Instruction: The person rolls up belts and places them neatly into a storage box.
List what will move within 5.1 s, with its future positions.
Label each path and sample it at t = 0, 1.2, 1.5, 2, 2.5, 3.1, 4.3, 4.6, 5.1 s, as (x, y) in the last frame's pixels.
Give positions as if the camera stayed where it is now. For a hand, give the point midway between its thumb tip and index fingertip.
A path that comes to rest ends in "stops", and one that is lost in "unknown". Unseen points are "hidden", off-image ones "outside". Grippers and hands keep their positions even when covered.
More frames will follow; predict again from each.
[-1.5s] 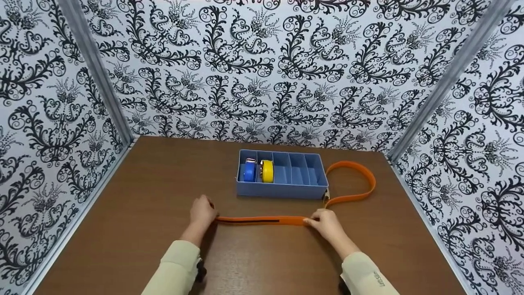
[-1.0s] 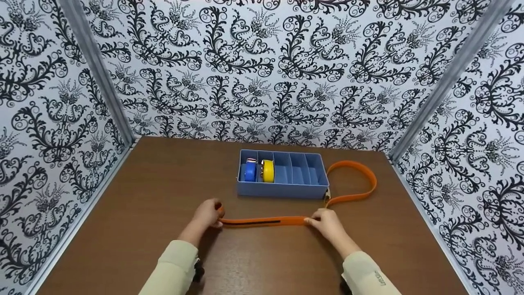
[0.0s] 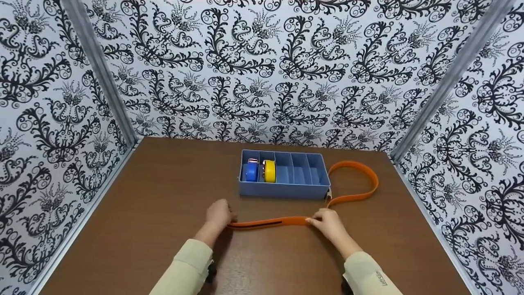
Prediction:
orange belt: (298, 220) (300, 220) (300, 220) (301, 220) (299, 218) (312, 206) (308, 203) (308, 210) (308, 215)
left hand: (237, 218) (250, 221) (249, 222) (258, 226) (262, 235) (266, 234) (262, 221) stops
right hand: (310, 224) (310, 224) (310, 224) (308, 223) (306, 219) (281, 225) (269, 233) stops

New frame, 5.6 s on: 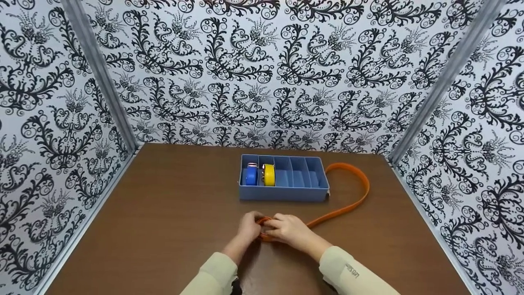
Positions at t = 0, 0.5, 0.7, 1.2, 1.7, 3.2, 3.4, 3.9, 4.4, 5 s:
orange belt: (313, 223) (308, 219) (308, 220) (310, 230) (318, 232) (324, 232) (328, 229) (325, 232) (336, 244) (329, 232)
right hand: (267, 237) (272, 240) (270, 242) (268, 241) (273, 244) (273, 242) (278, 241) (271, 238) (271, 236) (275, 238)

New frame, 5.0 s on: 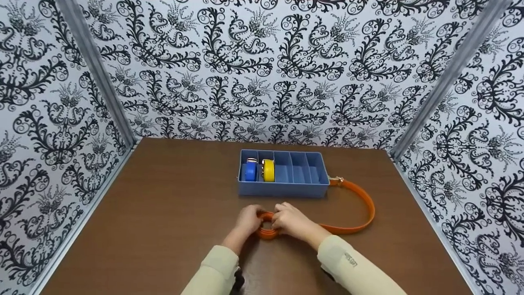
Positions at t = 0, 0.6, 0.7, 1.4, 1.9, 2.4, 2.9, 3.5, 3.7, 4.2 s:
orange belt: (329, 229) (330, 233) (331, 234) (322, 224) (321, 230) (267, 236) (267, 235) (266, 226) stops

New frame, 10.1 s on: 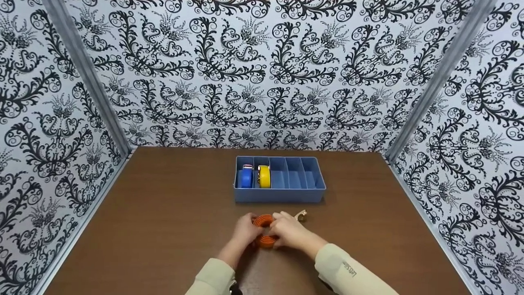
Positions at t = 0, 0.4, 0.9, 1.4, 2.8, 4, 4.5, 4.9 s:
orange belt: (265, 230) (264, 230) (266, 233) (266, 228) (268, 228) (269, 199) (277, 196) (284, 186)
left hand: (263, 226) (262, 225) (264, 225) (262, 224) (261, 230) (268, 210) (278, 206) (284, 200)
right hand: (273, 246) (271, 246) (275, 244) (272, 244) (273, 240) (279, 211) (281, 205) (290, 194)

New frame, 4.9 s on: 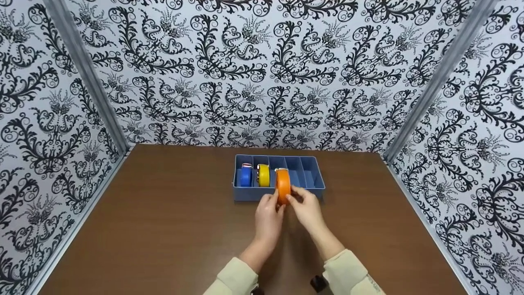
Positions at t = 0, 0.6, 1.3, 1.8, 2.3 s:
orange belt: (283, 185) (282, 173) (279, 175) (278, 175) hidden
left hand: (284, 199) (282, 182) (279, 184) (280, 189) unknown
right hand: (290, 193) (289, 172) (285, 176) (284, 181) unknown

